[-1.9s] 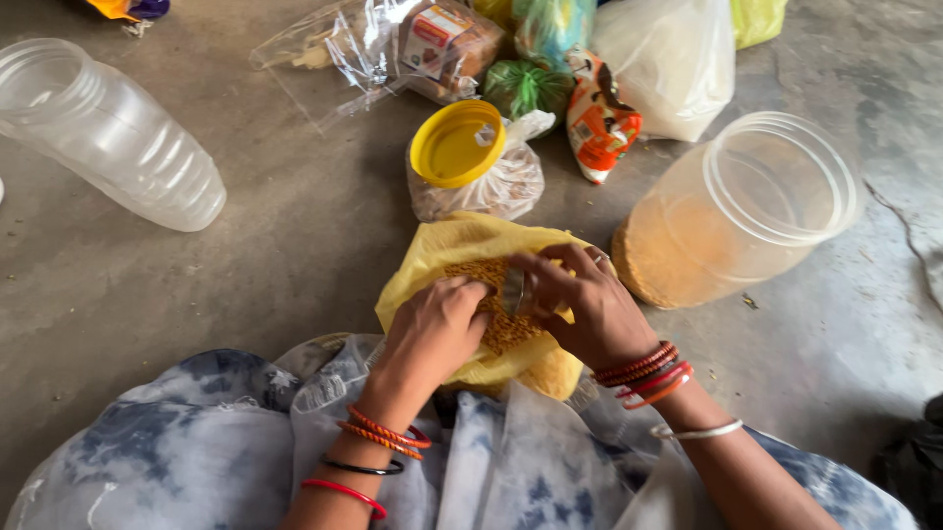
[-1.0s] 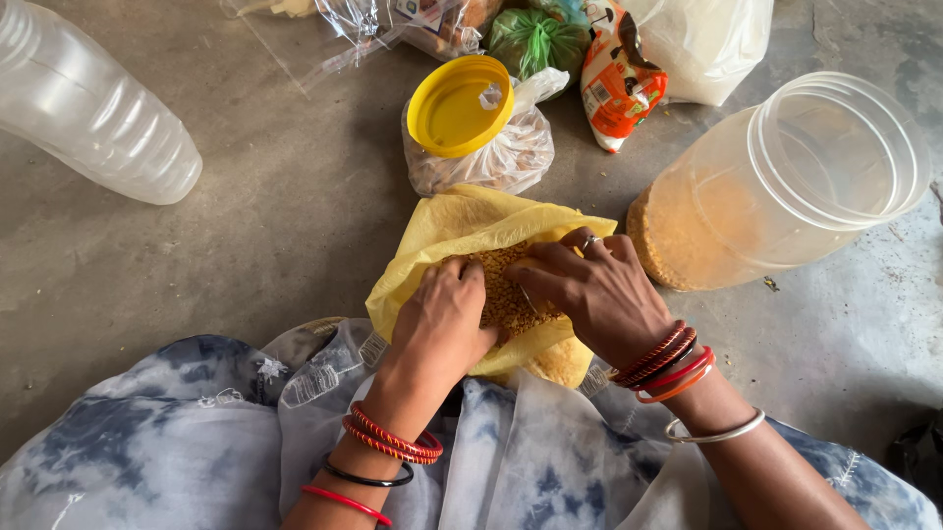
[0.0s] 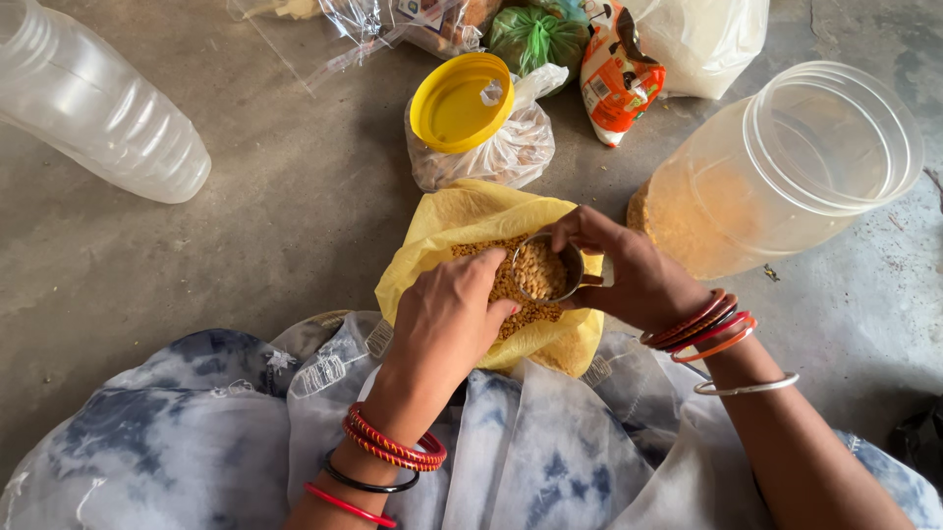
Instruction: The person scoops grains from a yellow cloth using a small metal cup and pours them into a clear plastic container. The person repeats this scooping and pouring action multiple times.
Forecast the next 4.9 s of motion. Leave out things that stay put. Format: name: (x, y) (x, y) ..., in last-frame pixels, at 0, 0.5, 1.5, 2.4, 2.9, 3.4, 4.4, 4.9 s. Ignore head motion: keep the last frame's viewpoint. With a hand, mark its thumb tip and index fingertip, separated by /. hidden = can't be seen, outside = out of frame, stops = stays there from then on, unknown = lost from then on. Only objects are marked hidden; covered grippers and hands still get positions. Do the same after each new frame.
small metal cup: (547, 269) (609, 248) outside outside outside (800, 266) (605, 214) (647, 219)
yellow bag of grains: (491, 277) (497, 285) (497, 285) (497, 285) (497, 285) (517, 292) (506, 262) (519, 260)
left hand: (513, 304)/(497, 260) (594, 292)/(554, 192) outside (799, 173)/(789, 151) (830, 187)/(826, 150) (528, 283)/(525, 238) (424, 268)/(419, 248) (427, 212)/(429, 194)
right hand: (563, 306)/(555, 250) (589, 295)/(598, 195) outside outside outside (729, 325)/(798, 179) (631, 216)/(606, 196) (670, 226)/(640, 212)

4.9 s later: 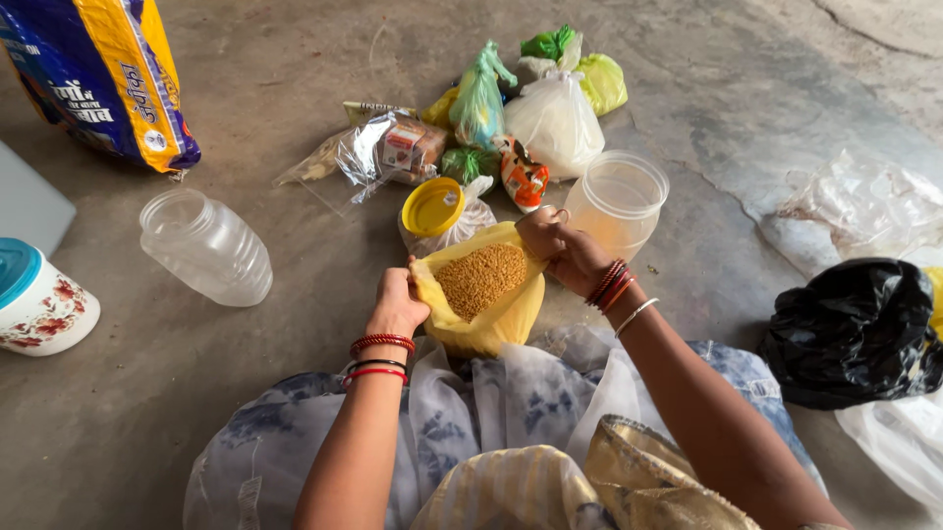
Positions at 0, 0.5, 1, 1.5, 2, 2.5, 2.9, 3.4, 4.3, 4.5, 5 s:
small metal cup: (536, 230) (562, 248) (571, 287) (560, 296) (553, 298) stops
left hand: (415, 270)/(414, 258) (420, 287)/(425, 288) (449, 282)/(442, 279) (464, 309)/(460, 303) (428, 321)/(433, 308) (405, 317)/(387, 308) (451, 279)/(439, 257) (416, 246)/(429, 261) (409, 277)/(428, 283) (395, 291)/(417, 290) (407, 286)/(390, 277)
right hand: (550, 231)/(536, 232) (573, 243)/(565, 246) (553, 302)/(579, 288) (524, 295)/(555, 311) (538, 287)/(530, 291) (545, 291)/(540, 284) (513, 269)/(515, 262) (529, 248)/(520, 259) (525, 245)/(523, 261) (531, 255)/(541, 268) (545, 249)/(536, 239)

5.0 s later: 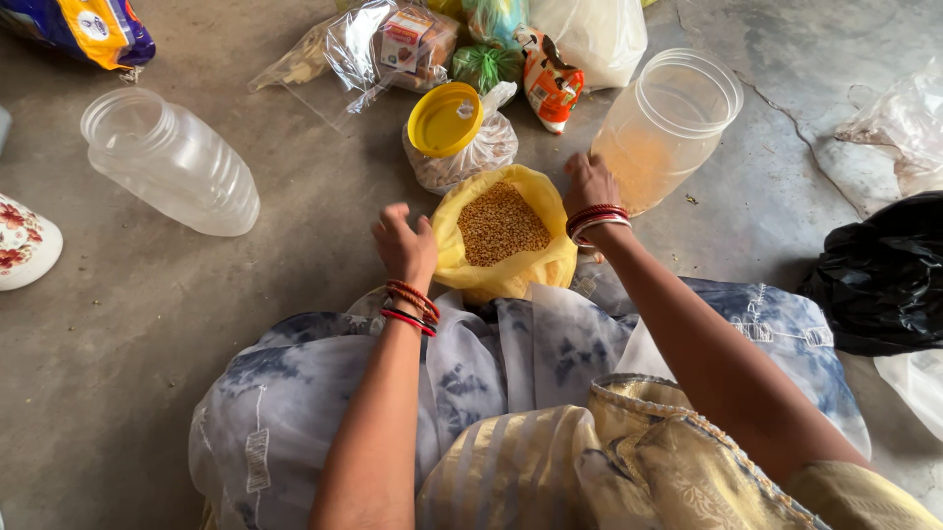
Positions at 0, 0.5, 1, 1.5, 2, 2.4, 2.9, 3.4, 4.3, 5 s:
small metal cup: (589, 252) hidden hidden hidden (621, 236) (627, 235) (569, 224) (528, 228) (552, 228) (614, 206)
left hand: (423, 218)/(403, 208) (488, 289)/(472, 210) (501, 278)/(488, 202) (505, 275)/(492, 200) (575, 246)/(556, 200) (556, 245)/(536, 207) (506, 224)/(492, 204) (507, 204)/(513, 229) (523, 183)/(519, 197) (570, 157)/(560, 170)
right hand: (581, 179)/(571, 166) (537, 270)/(504, 195) (546, 250)/(523, 203) (556, 273)/(541, 190) (595, 257)/(610, 237) (597, 252)/(614, 247) (549, 239)/(560, 188) (525, 241)/(521, 229) (539, 251)/(537, 203) (579, 229)/(574, 168)

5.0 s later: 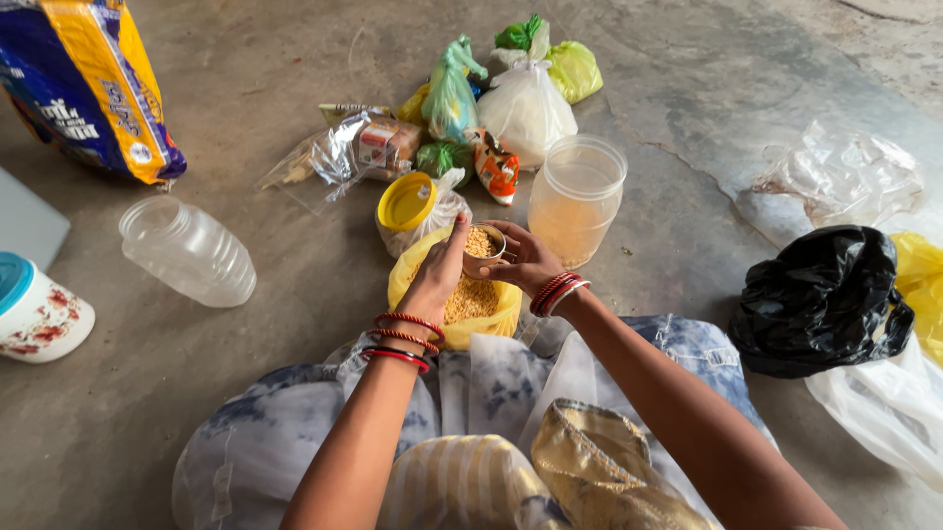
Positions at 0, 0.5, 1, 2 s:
small metal cup: (482, 247) (572, 160) (600, 160) (592, 164)
left hand: (460, 215)/(471, 227) (564, 143)/(551, 150) (614, 131)/(594, 142) (577, 152)/(573, 164)
right hand: (485, 273)/(481, 225) (571, 184)/(572, 148) (606, 155)/(602, 154) (593, 142)/(599, 176)

